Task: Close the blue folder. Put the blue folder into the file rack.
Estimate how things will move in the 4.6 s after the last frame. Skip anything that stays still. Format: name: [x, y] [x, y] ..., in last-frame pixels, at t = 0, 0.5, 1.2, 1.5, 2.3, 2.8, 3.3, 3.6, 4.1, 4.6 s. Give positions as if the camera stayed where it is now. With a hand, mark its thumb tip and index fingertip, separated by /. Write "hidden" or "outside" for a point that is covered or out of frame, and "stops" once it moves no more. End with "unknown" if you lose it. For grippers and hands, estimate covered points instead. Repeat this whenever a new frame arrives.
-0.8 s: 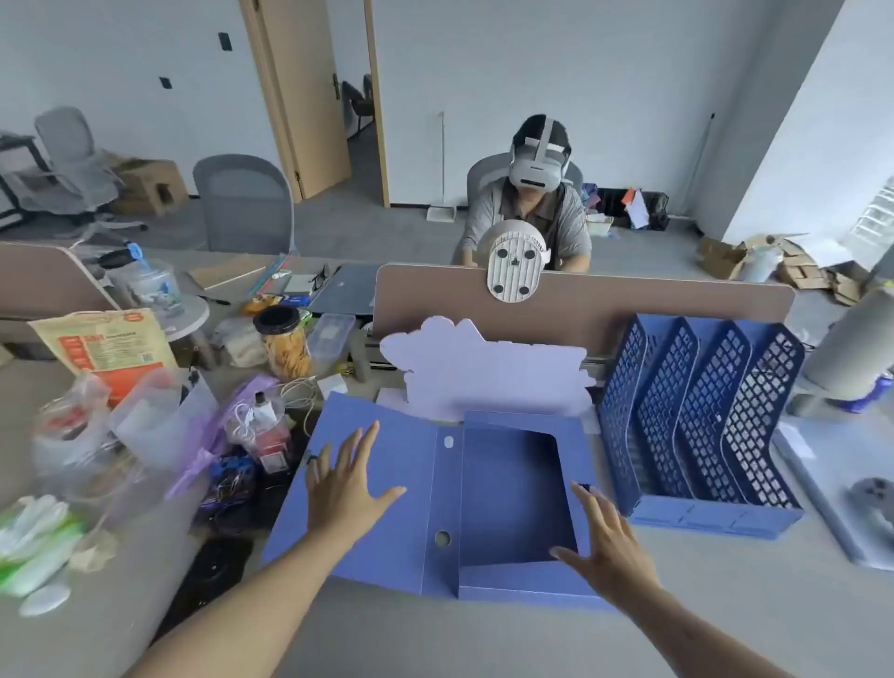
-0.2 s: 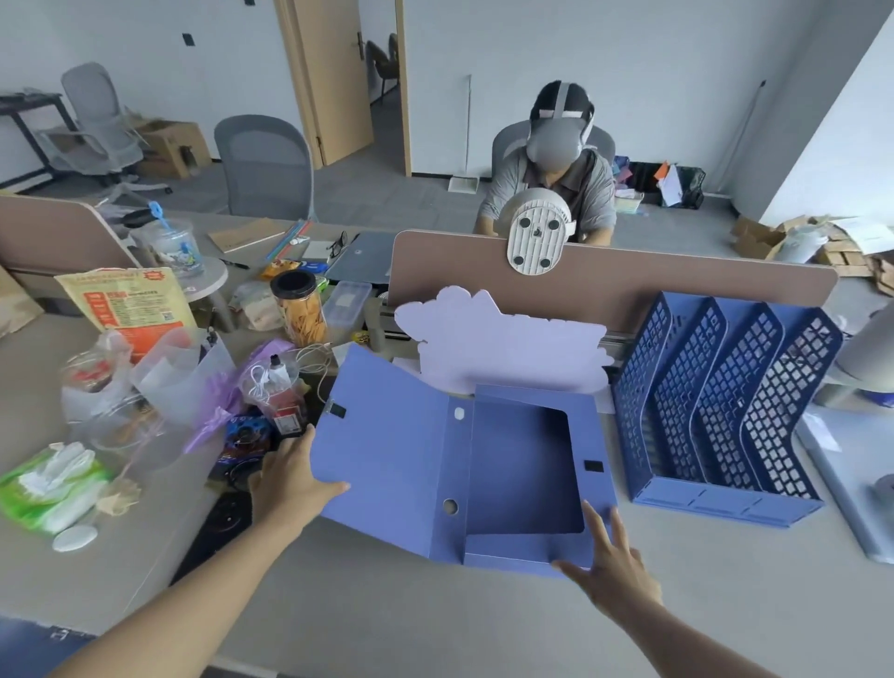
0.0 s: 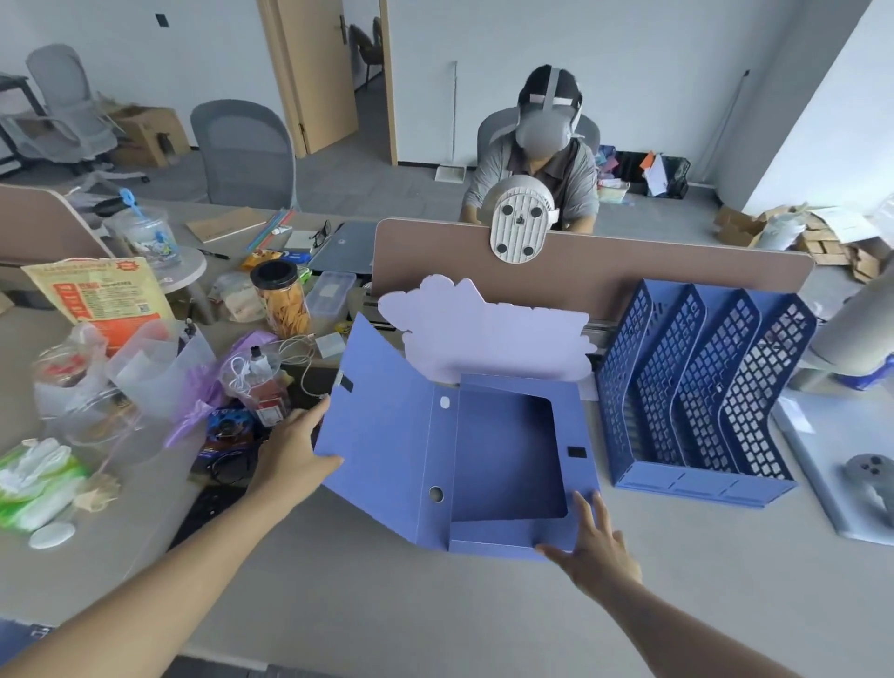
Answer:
blue box folder: [472, 459] [513, 464] [515, 453] [522, 458] [528, 469] [530, 465] [522, 463] [521, 411] [615, 369] [789, 386]
left hand: [338, 458]/[329, 395] [498, 464]/[484, 394] [505, 465]/[440, 422] [516, 473]/[451, 432] [520, 496]/[475, 427] [524, 501]/[481, 419] [521, 503]/[467, 418] [510, 464]/[462, 373] [574, 431]/[542, 314] [774, 389]/[722, 302]
right hand: [535, 540]/[575, 487] [549, 490]/[560, 456] [567, 495]/[592, 448] [562, 516]/[594, 465] [571, 546]/[599, 490] [568, 539]/[598, 457] [550, 528]/[593, 451] [552, 478]/[607, 406] [685, 375]/[749, 310] [830, 397]/outside

